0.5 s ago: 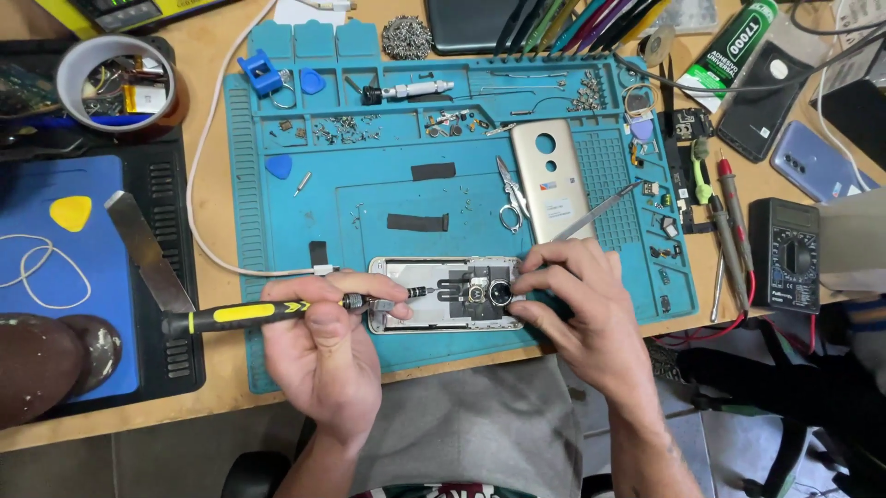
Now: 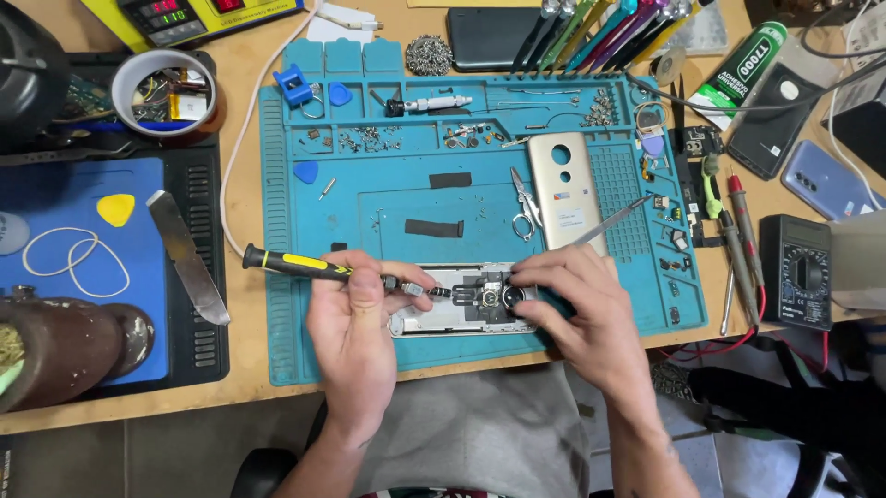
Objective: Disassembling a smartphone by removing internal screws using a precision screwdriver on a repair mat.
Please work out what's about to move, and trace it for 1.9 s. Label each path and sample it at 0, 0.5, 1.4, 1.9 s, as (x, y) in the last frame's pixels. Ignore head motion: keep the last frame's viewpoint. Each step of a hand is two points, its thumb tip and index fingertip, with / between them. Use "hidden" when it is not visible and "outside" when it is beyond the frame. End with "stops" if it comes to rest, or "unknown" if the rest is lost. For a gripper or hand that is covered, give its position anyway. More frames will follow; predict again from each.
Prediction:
black and yellow precision screwdriver: (346, 274) (272, 300) (284, 267) (397, 311)
left hand: (363, 270)/(377, 272) (284, 301)/(314, 293) (313, 261)/(314, 238) (427, 313)/(433, 285)
right hand: (512, 304)/(512, 284) (524, 315)/(516, 277) (528, 320)/(527, 278) (477, 286)/(486, 258)

